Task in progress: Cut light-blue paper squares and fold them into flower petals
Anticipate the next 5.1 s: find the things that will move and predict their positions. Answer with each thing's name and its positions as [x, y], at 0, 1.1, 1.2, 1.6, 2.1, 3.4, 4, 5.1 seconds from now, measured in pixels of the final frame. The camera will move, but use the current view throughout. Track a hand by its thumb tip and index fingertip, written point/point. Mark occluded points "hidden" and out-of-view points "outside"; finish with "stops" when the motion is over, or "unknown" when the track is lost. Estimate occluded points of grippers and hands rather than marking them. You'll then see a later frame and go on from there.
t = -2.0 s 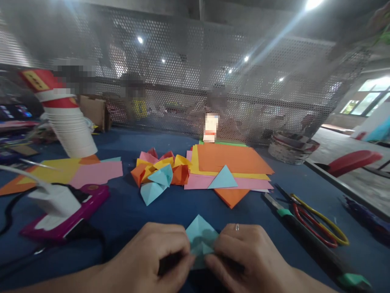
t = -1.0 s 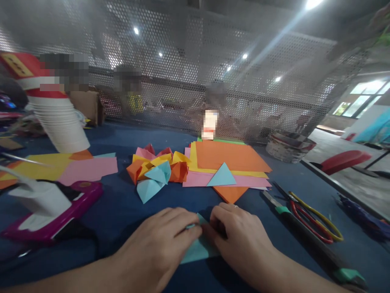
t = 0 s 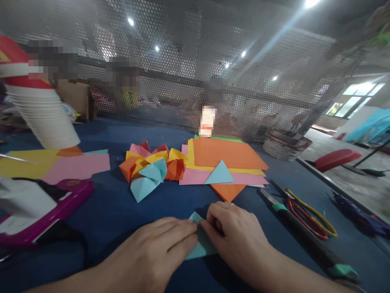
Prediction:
light-blue folded paper: [200, 242] [199, 237] [198, 236] [198, 231] [198, 233] [205, 246] [195, 233] [190, 249]
left hand: [174, 247]/[205, 240] [193, 265]/[206, 262] [191, 267]/[202, 266] [183, 273]/[196, 267] outside/[197, 273] [179, 286]/[200, 272] [182, 279]/[205, 267] outside/[158, 282]
right hand: [208, 220]/[215, 229] [207, 225]/[207, 226] [207, 226]/[208, 231] [200, 247]/[207, 235] [202, 260]/[208, 235] [246, 251]/[238, 235] [207, 259]/[204, 250] [205, 262]/[207, 254]

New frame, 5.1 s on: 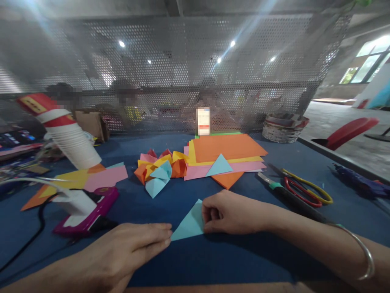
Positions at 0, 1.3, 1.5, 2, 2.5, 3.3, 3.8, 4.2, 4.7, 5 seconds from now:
light-blue folded paper: [194, 223] [193, 219] [193, 220] [198, 210] [197, 212] [199, 219] [200, 221] [200, 221] [199, 222] [199, 230]
left hand: [132, 253]/[172, 244] [153, 258]/[168, 251] [143, 259]/[158, 254] [182, 244]/[196, 232] [177, 244]/[200, 237] [161, 244]/[193, 243] [145, 246]/[178, 250] [147, 242]/[173, 256] [182, 183]/[195, 187] [183, 190]/[194, 192]
right hand: [207, 231]/[209, 226] [207, 222]/[209, 224] [206, 224]/[209, 224] [210, 222]/[209, 225] [211, 228]/[210, 227] [218, 229]/[216, 225] [233, 226]/[232, 221] [238, 207]/[237, 209] [195, 207]/[200, 195] [204, 205]/[192, 191]

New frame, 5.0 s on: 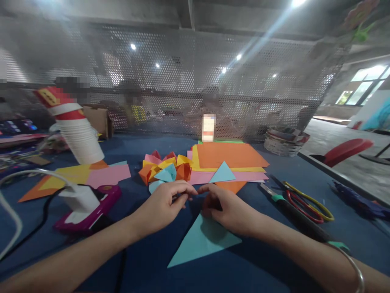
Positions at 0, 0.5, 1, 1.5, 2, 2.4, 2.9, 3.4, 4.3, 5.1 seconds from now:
light-blue folded paper: [203, 238] [193, 226] [187, 219] [190, 203] [191, 201] [192, 197] [196, 199] [198, 196] [193, 219] [194, 222]
left hand: [190, 195]/[199, 198] [200, 215]/[203, 200] [197, 215]/[202, 197] [193, 201]/[195, 189] [194, 202]/[195, 191] [195, 203]/[198, 193] [199, 210]/[201, 210] [199, 203]/[200, 209] [199, 204]/[202, 207] [200, 203]/[197, 216]
right hand: [208, 212]/[197, 197] [215, 208]/[198, 216] [211, 231]/[200, 234] [205, 210]/[197, 207] [205, 208]/[198, 213] [206, 208]/[203, 211] [208, 201]/[215, 208] [209, 198]/[214, 204] [200, 211]/[209, 213] [200, 209]/[211, 217]

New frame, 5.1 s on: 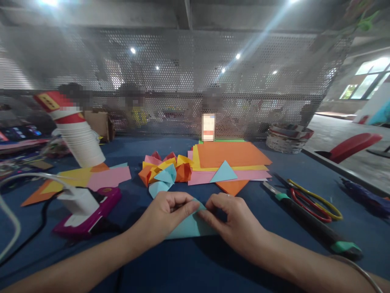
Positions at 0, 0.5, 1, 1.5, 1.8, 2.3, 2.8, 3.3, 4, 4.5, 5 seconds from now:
light-blue folded paper: [194, 223] [194, 222] [194, 221] [194, 225] [202, 214] [203, 213] [203, 210] [201, 234] [196, 228] [198, 220] [200, 230]
left hand: [200, 204]/[197, 217] [201, 202]/[192, 218] [201, 202]/[191, 216] [202, 203]/[194, 219] [205, 207]/[198, 220] [199, 214]/[179, 233] [191, 219]/[174, 240] [197, 225]/[201, 227] [192, 206]/[195, 207] [198, 209]/[190, 222] [199, 211]/[184, 228]
right hand: [201, 210]/[212, 218] [202, 208]/[211, 217] [202, 209]/[211, 217] [201, 210]/[212, 220] [206, 202]/[214, 212] [208, 202]/[216, 209] [208, 198]/[216, 206] [210, 214]/[214, 217] [208, 212]/[212, 214] [205, 207]/[213, 216] [204, 205]/[208, 215]

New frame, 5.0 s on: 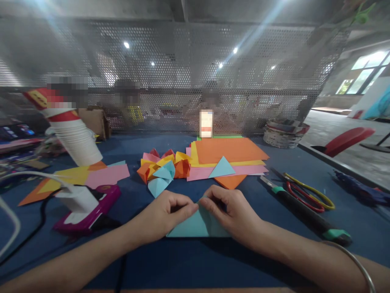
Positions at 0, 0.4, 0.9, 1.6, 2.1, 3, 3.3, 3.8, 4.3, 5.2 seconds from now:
light-blue folded paper: [199, 223] [207, 205] [211, 198] [210, 195] [208, 244] [209, 238] stops
left hand: [198, 204]/[184, 221] [200, 210]/[187, 222] [196, 194]/[187, 219] [183, 179]/[177, 202] [198, 238]/[210, 238] [196, 255]/[205, 251] [196, 255]/[204, 256] [196, 254]/[205, 253] [192, 251]/[215, 264] [175, 263]/[188, 283]
right hand: [203, 199]/[207, 208] [211, 185]/[216, 193] [216, 179]/[220, 190] [216, 177]/[221, 188] [209, 219]/[210, 221] [215, 232]/[212, 211] [207, 251]/[213, 215] [231, 240]/[235, 207] [228, 242]/[234, 205] [240, 240]/[242, 209]

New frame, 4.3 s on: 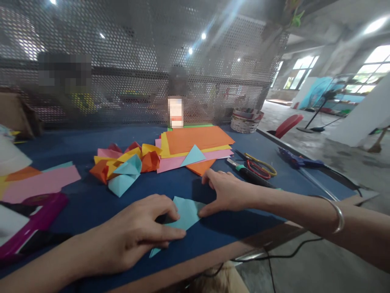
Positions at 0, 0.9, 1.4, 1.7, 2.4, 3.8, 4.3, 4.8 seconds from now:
light-blue folded paper: [184, 215] [183, 217] [176, 221] [167, 230] [164, 231] [158, 190] [157, 190] [154, 191]
red and yellow handled scissors: [255, 164] [255, 164] [255, 164] [255, 164] [255, 164] [255, 164] [254, 160] [237, 152]
left hand: [164, 234]/[186, 239] [145, 251]/[160, 263] [156, 220]/[171, 219] [156, 195]/[165, 194] [156, 191]/[164, 194] [150, 173]/[151, 176] [152, 169]/[154, 173] [149, 168]/[142, 176]
right hand: [199, 217]/[205, 185] [209, 213]/[211, 187] [194, 214]/[194, 198] [177, 256]/[172, 219] [188, 236]/[174, 226] [226, 171]/[226, 175] [257, 167]/[257, 160] [232, 155]/[227, 142]

